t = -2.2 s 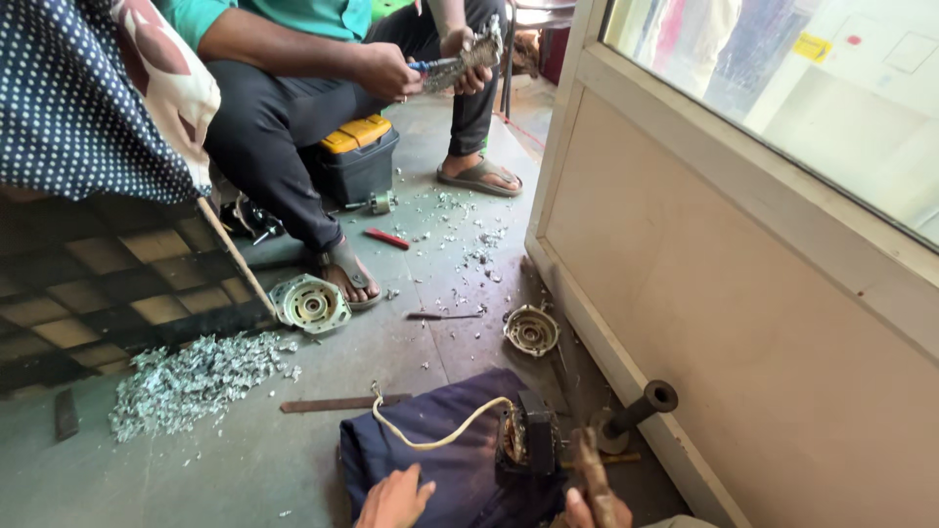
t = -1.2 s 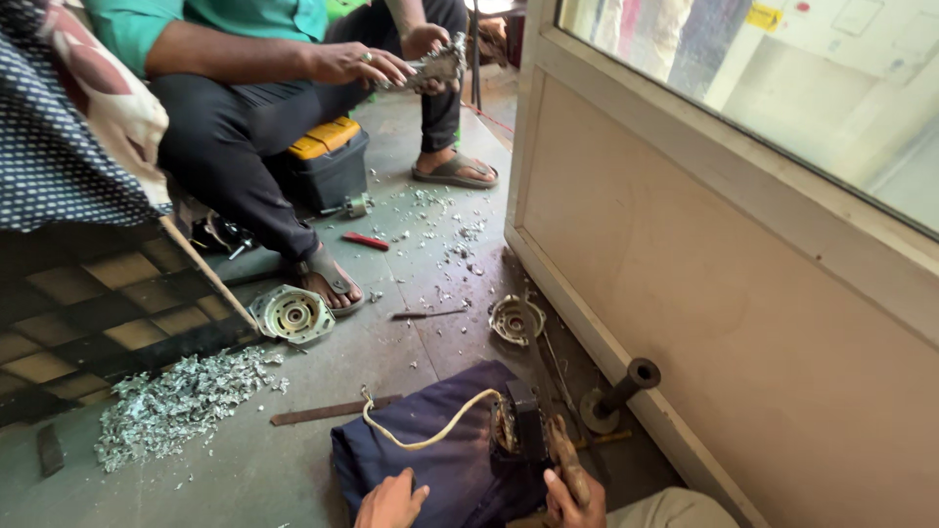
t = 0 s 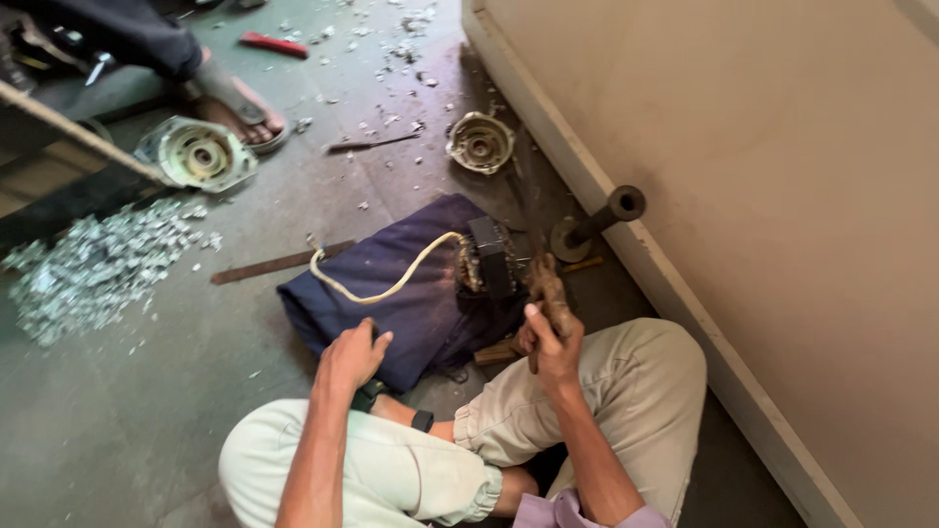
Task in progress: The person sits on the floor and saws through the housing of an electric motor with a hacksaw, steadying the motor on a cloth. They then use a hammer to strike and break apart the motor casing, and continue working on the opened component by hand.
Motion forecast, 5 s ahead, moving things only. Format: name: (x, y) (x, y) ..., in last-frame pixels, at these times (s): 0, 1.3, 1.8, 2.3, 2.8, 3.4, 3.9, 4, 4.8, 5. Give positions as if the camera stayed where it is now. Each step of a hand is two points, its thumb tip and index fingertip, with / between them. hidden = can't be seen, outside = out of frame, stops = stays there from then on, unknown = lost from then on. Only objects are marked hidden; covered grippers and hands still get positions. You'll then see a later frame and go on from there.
hacksaw with wooden handle: (538, 252) hidden hidden (560, 195) (576, 223) (554, 231) (561, 240) (565, 241) (574, 235) (573, 242)
flat steel chisel: outside outside outside (62, 280) (245, 197) (397, 240) (465, 230) (479, 228) hidden hidden
left hand: (388, 334)/(372, 329) (59, 355)/(13, 351) (37, 347)/(7, 337) (113, 325)/(75, 341) (246, 248)/(197, 254) (390, 236)/(351, 228) (417, 248)/(396, 239) (423, 250)/(401, 241) (488, 245)/(510, 218) (502, 232)/(523, 210)

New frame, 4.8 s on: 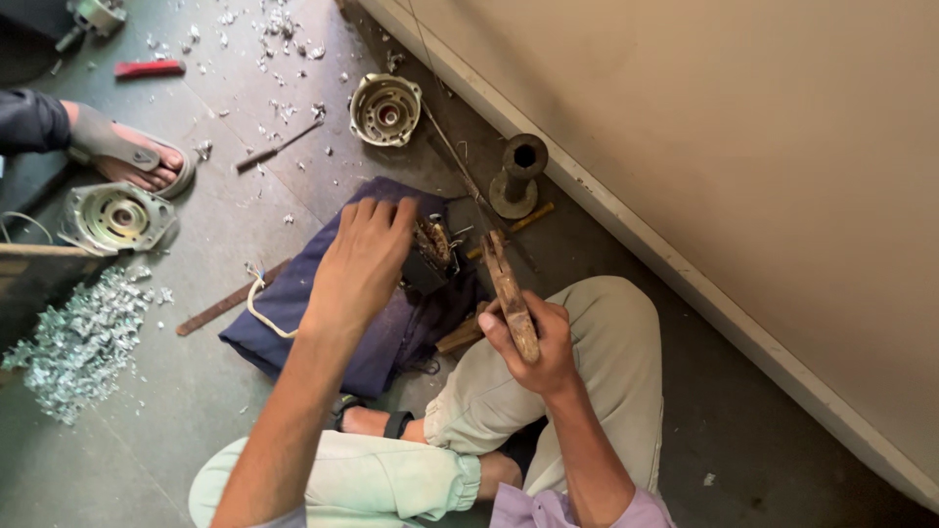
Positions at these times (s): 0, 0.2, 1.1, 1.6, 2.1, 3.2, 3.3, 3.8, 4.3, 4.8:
hacksaw with wooden handle: (481, 208) (483, 217) (659, 291) (932, 497) outside hidden hidden hidden hidden hidden
flat steel chisel: hidden hidden (422, 210) (409, 194) (421, 198) (430, 213) (431, 211) (437, 214) stops
flanged metal shaft (hammer): (518, 176) (518, 176) (518, 176) (518, 176) (518, 176) (554, 169) (562, 159) (514, 259) (524, 260) (540, 226)
left hand: (391, 245)/(405, 210) (403, 226)/(419, 195) (433, 222)/(409, 183) (427, 203)/(401, 170) (435, 205)/(418, 172) (463, 220)/(441, 196) (464, 218)/(442, 195) (462, 216)/(440, 191) stops
right hand: (484, 318)/(491, 314) (486, 318)/(496, 314) (735, 447)/(766, 422) outside outside (579, 172)/(582, 159) (597, 177)/(602, 165) (535, 318)/(561, 328) (539, 328)/(557, 329) (554, 315)/(572, 327)

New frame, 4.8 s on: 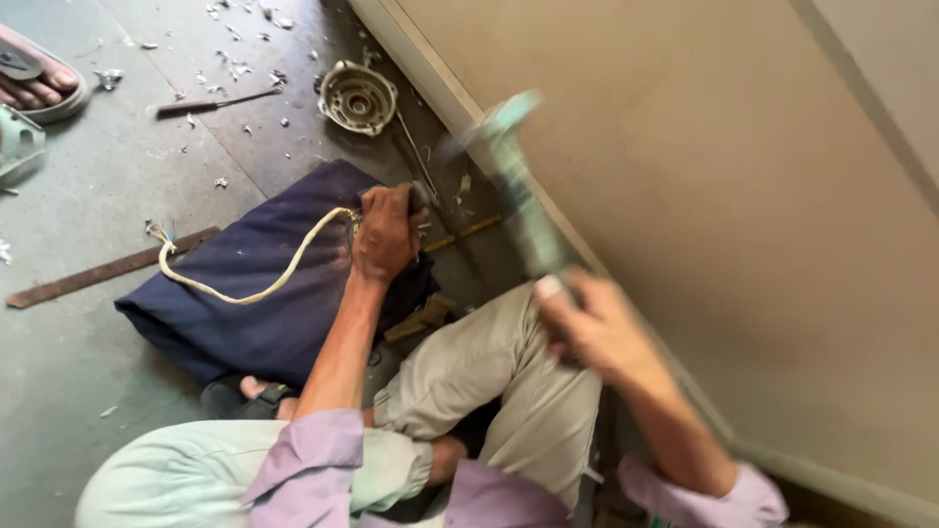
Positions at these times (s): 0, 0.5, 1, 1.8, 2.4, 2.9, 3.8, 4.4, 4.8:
flat steel chisel: (414, 198) (416, 199) (415, 200) (413, 207) (410, 203) (409, 208) (418, 211) (408, 214) (399, 223)
flanged metal shaft (hammer): (531, 220) (538, 207) (589, 190) (515, 238) (484, 262) (477, 265) (789, 251) (595, 228) (546, 236)
left hand: (420, 210)/(410, 185) (420, 211)/(411, 183) (420, 211)/(409, 184) (419, 223)/(408, 197) (419, 218)/(409, 193) (425, 218)/(413, 198) (425, 229)/(414, 202) (415, 231)/(407, 204) (416, 221)/(404, 211)
right hand: (541, 292)/(543, 307) (561, 298)/(560, 315) (586, 286)/(579, 300) (526, 322)/(524, 335) (490, 301)/(502, 328) (489, 307)/(500, 345) (612, 333)/(581, 336) (610, 281)/(538, 309) (567, 285)/(513, 314)

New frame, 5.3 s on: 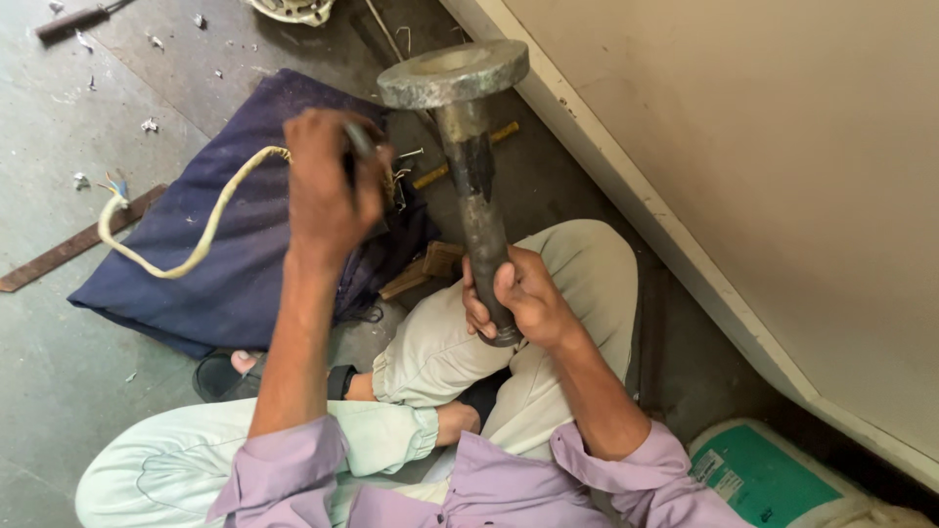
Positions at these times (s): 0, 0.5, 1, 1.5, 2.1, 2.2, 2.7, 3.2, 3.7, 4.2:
flat steel chisel: (359, 145) (283, 125) (347, 149) (361, 147) (357, 141) (362, 139) (378, 146) (381, 151) (361, 140) (375, 147)
flanged metal shaft (hammer): (477, 198) (504, 180) (498, 183) (491, 188) (465, 220) (468, 216) (499, 238) (509, 245) (521, 227) (917, 228)
left hand: (382, 137)/(365, 126) (310, 116)/(281, 85) (383, 162)/(356, 130) (386, 167)/(362, 133) (391, 158)/(367, 124) (393, 154)/(368, 118) (403, 157)/(379, 121) (401, 162)/(381, 126) (395, 153)/(369, 123) (400, 160)/(374, 126)
right hand: (512, 273)/(471, 284) (524, 259)/(479, 270) (522, 261)/(475, 274) (518, 263)/(475, 273) (506, 275)/(491, 302) (515, 276)/(503, 301) (537, 300)/(531, 337) (556, 313)/(548, 354) (547, 276)/(549, 317) (737, 451)/(656, 383)

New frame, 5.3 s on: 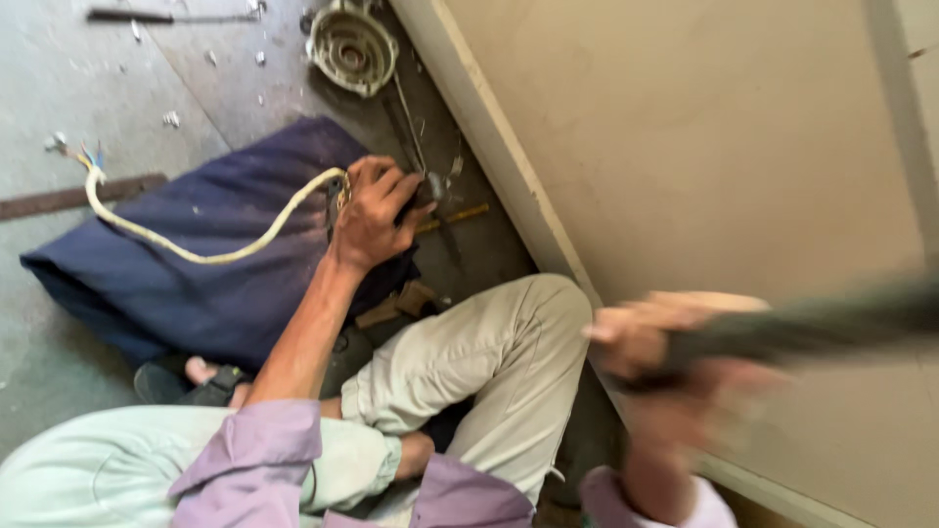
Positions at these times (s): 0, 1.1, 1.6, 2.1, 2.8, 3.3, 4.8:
flat steel chisel: (418, 197) (403, 198) (383, 200) (387, 225) (393, 213) (405, 207) (414, 208)
flanged metal shaft (hammer): (822, 331) (646, 258) (500, 262) (500, 264) (490, 262) (475, 270) (473, 283)
left hand: (425, 210)/(419, 181) (425, 207)/(411, 183) (412, 211)/(396, 192) (407, 239)/(400, 212) (408, 227)/(407, 206) (423, 222)/(416, 193) (426, 228)/(423, 199)
right hand: (698, 351)/(625, 335) (639, 320)/(582, 327) (516, 303)/(479, 327) (520, 301)/(482, 327) (505, 296)/(477, 322) (504, 323)/(493, 348) (506, 342)/(495, 354)

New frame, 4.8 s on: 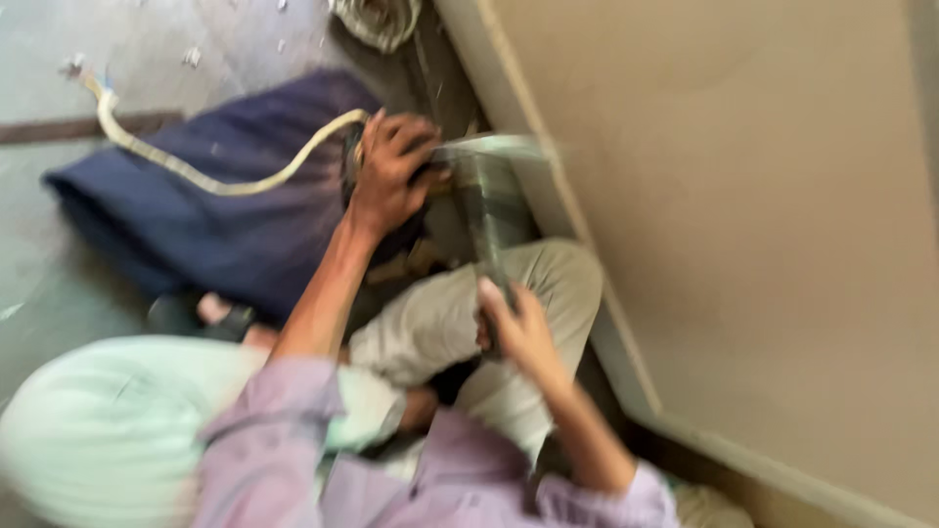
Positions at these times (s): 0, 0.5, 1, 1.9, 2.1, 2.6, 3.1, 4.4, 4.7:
flat steel chisel: (428, 161) (441, 157) (440, 164) (426, 165) (440, 166) (401, 188) (385, 188) (386, 133) (396, 129)
flanged metal shaft (hammer): (487, 235) (669, 238) (821, 356) (572, 228) (741, 271) (568, 230) (554, 232) (540, 224) (536, 227)
left hand: (439, 183)/(439, 152) (440, 178)/(440, 150) (431, 178)/(439, 153) (426, 174)/(433, 140) (425, 185)/(434, 151) (433, 186)/(418, 166) (425, 196)/(402, 166) (416, 140)/(390, 125) (425, 137)/(396, 109)
right hand: (517, 293)/(505, 308) (585, 309)/(555, 312) (670, 351)/(630, 317) (547, 307)/(527, 318) (649, 343)/(599, 310) (570, 271)/(519, 279) (563, 275)/(509, 287) (558, 272)/(502, 287) (557, 274)/(500, 291)

